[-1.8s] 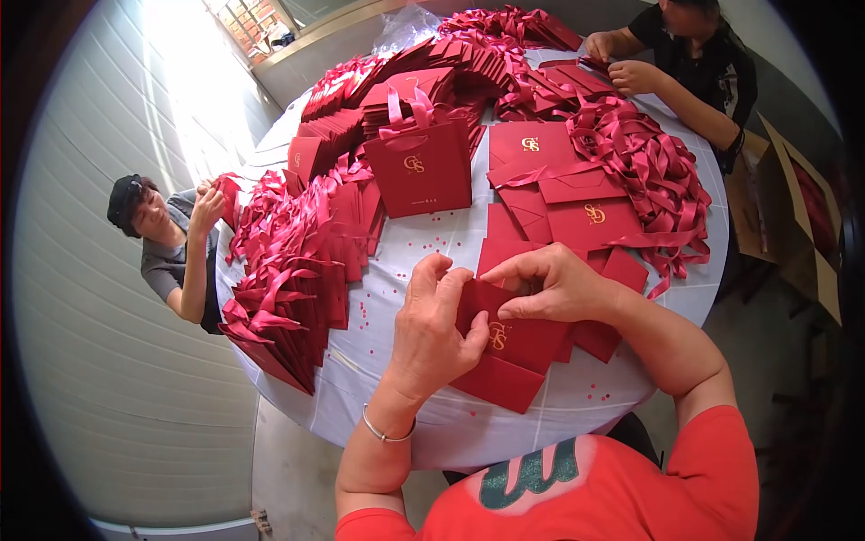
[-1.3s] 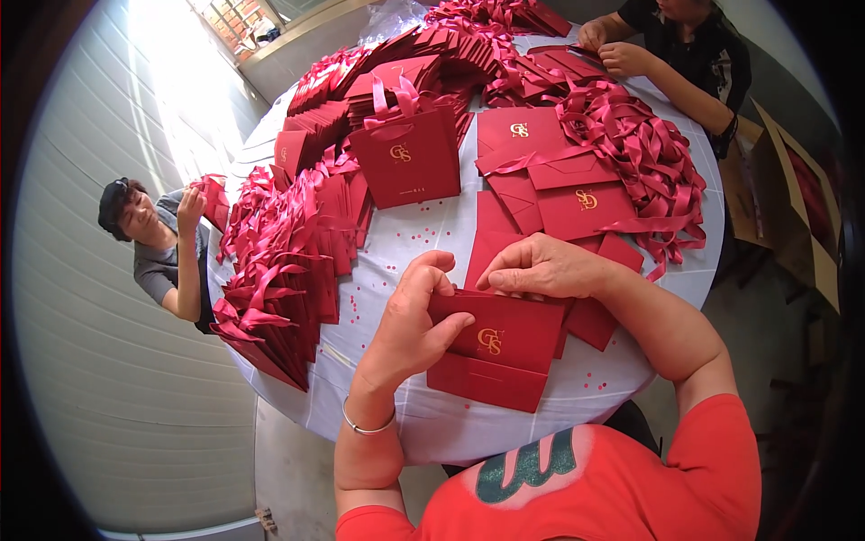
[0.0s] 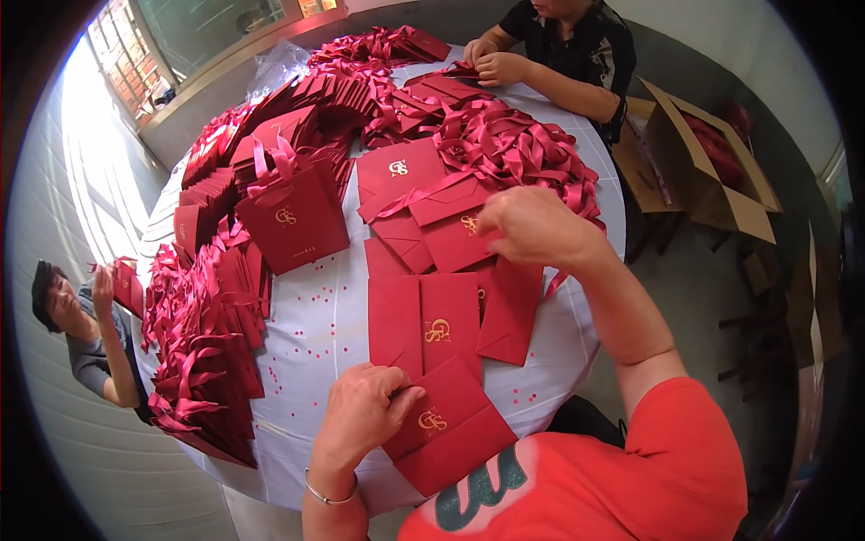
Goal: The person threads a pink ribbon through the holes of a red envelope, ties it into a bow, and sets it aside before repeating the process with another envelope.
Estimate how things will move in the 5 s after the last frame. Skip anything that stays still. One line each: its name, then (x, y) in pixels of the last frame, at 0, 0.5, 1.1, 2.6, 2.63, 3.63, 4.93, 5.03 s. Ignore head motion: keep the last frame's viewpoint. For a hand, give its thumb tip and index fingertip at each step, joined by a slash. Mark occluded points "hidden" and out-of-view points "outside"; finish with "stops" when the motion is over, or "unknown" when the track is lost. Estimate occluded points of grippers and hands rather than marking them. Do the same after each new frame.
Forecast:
pink satin ribbon: (534, 250) (529, 274) (525, 307) (477, 391) (477, 391) (440, 384) (427, 373) (402, 362)
left hand: (418, 393)/(402, 389) (420, 392)/(415, 385) (424, 389)/(426, 382) (444, 397)/(423, 393) (444, 397)/(423, 393) (433, 391)/(415, 386) (401, 395)/(408, 381) (393, 401)/(403, 386)
right hand: (493, 242)/(487, 235) (469, 303)/(466, 294) (460, 380)/(457, 372) (435, 375)/(422, 369) (435, 376)/(422, 370) (467, 374)/(468, 351) (431, 384)/(426, 375) (435, 380)/(430, 371)

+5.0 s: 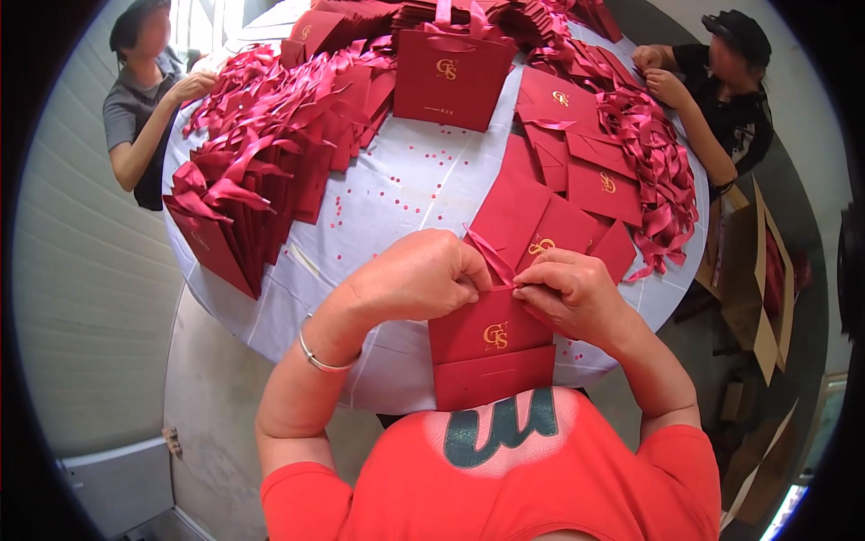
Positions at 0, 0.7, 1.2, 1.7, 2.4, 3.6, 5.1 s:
red paper gift bag with gold logo: (493, 346) (473, 348) (469, 351) (461, 360) (489, 360) (373, 341) (374, 344)
pink satin ribbon: (495, 260) (468, 260) (470, 260) (467, 257) (520, 349) (436, 281) (420, 303)
left hand: (468, 293)/(482, 284) (428, 301)/(466, 297) (441, 303)/(451, 308) (444, 299)/(452, 300) (457, 332)/(448, 319) (369, 275)/(387, 275) (398, 304)/(370, 288)
right hand: (520, 293)/(522, 282) (481, 315)/(474, 305) (473, 312)/(474, 307) (464, 317)/(467, 311) (467, 308)/(464, 302) (478, 345)/(477, 341) (467, 269)/(462, 262)

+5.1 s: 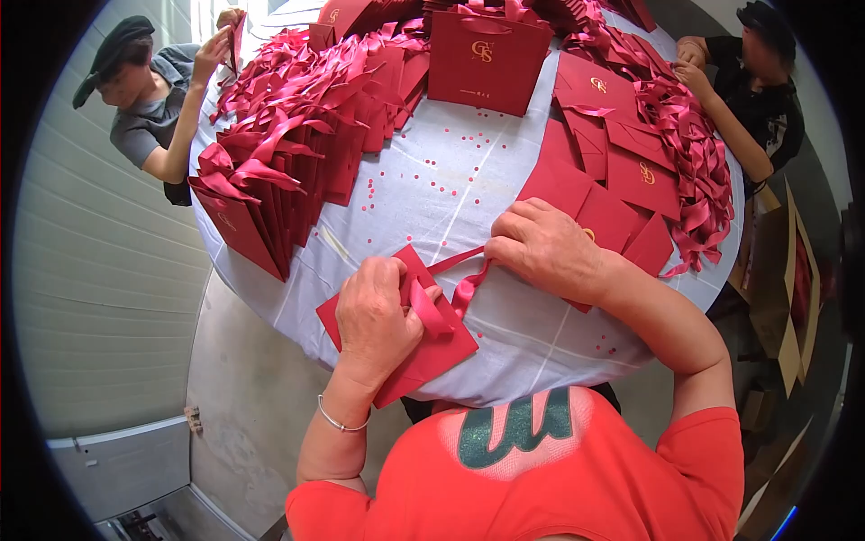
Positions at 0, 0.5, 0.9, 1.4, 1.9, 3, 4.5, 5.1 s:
red paper gift bag with gold logo: (403, 331) (402, 332) (401, 330) (403, 328) (402, 328) (402, 316) (400, 314) (393, 318)
pink satin ribbon: (453, 291) (464, 283) (467, 269) (475, 265) (473, 262) (456, 257) (449, 260) (469, 257)
left hand: (430, 291)/(401, 273) (427, 291)/(399, 273) (418, 311)/(400, 278) (449, 332)/(403, 255) (454, 332)/(403, 256) (464, 351)/(414, 281) (466, 354)/(413, 289) (459, 353)/(430, 313)
right hand: (502, 258)/(497, 250) (511, 260)/(503, 253) (536, 254)/(521, 248) (533, 245)/(530, 231) (535, 243)/(526, 236) (481, 307)/(471, 297) (482, 298)/(476, 292) (540, 242)/(540, 227)

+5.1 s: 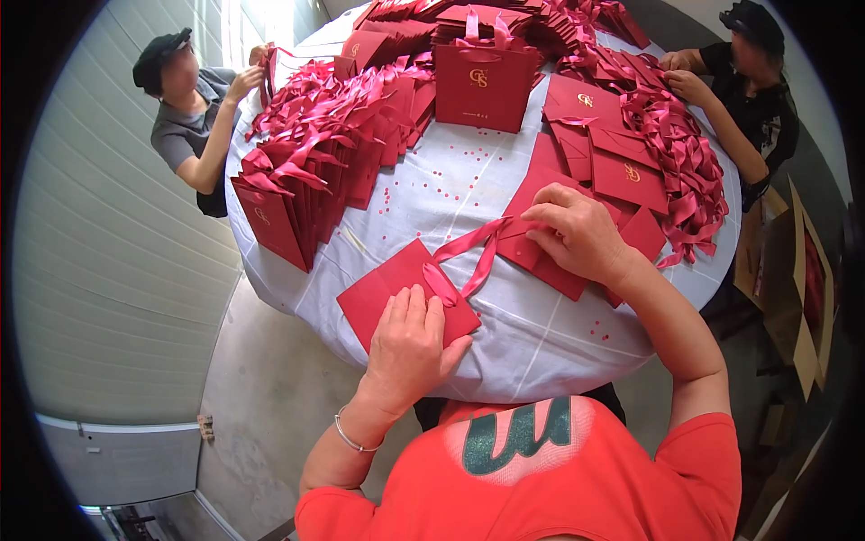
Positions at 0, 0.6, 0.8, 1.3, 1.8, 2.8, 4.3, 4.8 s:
red paper gift bag with gold logo: (403, 303) (372, 221) (458, 287) (520, 320) (520, 324) (511, 321) stops
pink satin ribbon: (470, 250) (392, 140) (441, 181) (512, 218) stops
pink satin ribbon: hidden hidden hidden hidden (670, 243) (558, 246) (641, 278) (640, 282)
left hand: (462, 338)/(436, 298) (310, 179)/(334, 202) (391, 232)/(414, 238) (502, 284)/(509, 263) (516, 283)/(511, 267) (522, 274)/(520, 267) stops
right hand: (533, 236)/(532, 222) (530, 239)/(530, 230) (531, 223)/(526, 221) (525, 242)/(521, 225) (677, 221)/(679, 218) (579, 256)/(573, 229) (550, 286)/(545, 275) (545, 288)/(549, 284)

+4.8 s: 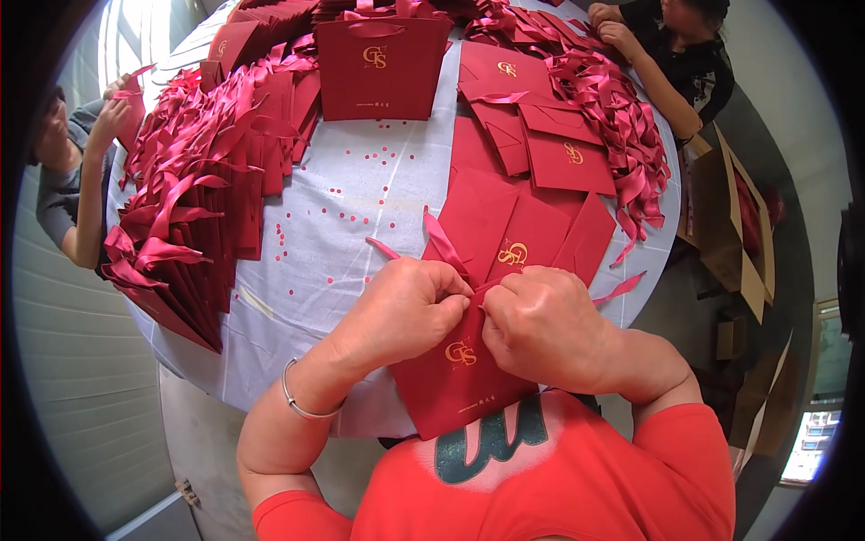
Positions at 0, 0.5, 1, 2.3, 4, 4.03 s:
red paper gift bag with gold logo: (465, 365) (461, 374) (460, 363) (487, 373) (484, 366) (485, 365)
pink satin ribbon: (608, 296) (608, 300) (603, 299) (550, 336) (536, 311) (537, 310)
left hand: (459, 299)/(461, 300) (457, 300)/(460, 298) (456, 305)/(453, 298) (486, 323)/(474, 319) (479, 313)/(474, 293) (478, 315)/(473, 294)
right hand: (497, 317)/(501, 314) (487, 316)/(494, 311) (488, 311)/(490, 307) (480, 310)/(498, 309) (438, 233)/(440, 204) (439, 232)/(439, 203)

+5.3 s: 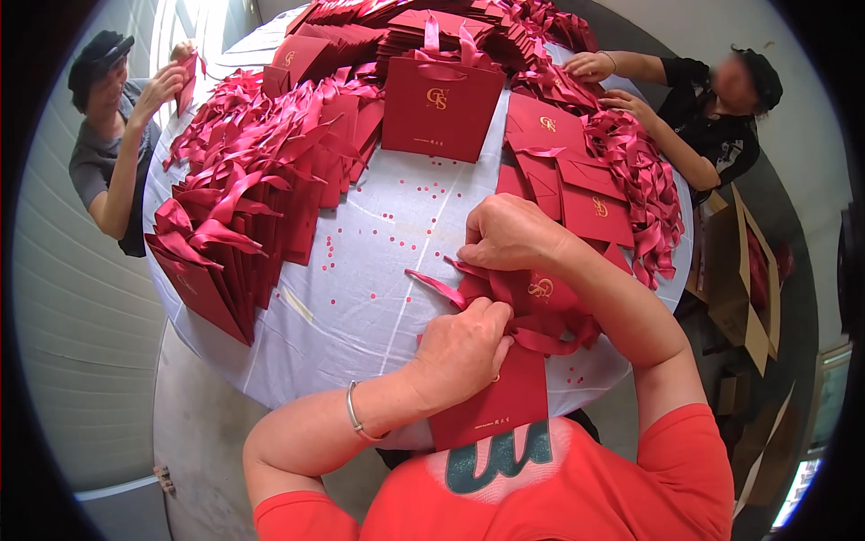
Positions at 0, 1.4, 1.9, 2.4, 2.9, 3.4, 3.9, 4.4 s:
red paper gift bag with gold logo: (500, 392) (493, 390) (493, 387) (489, 381) (488, 376) (485, 379) (480, 380) (474, 385)
pink satin ribbon: (551, 342) (547, 331) (573, 310) (506, 316) (503, 312) (488, 327) (473, 334) (473, 328)
left hand: (506, 341)/(502, 320) (499, 328)/(491, 314) (489, 323)/(489, 311) (472, 322)/(487, 315) (448, 329)/(458, 330) stops
right hand: (463, 251)/(480, 244) (581, 349)/(573, 330) (598, 323)/(607, 302) (515, 323)/(510, 314) (513, 319)/(507, 306) (500, 334)/(492, 324) (482, 343)/(475, 334) (477, 343)/(476, 339)

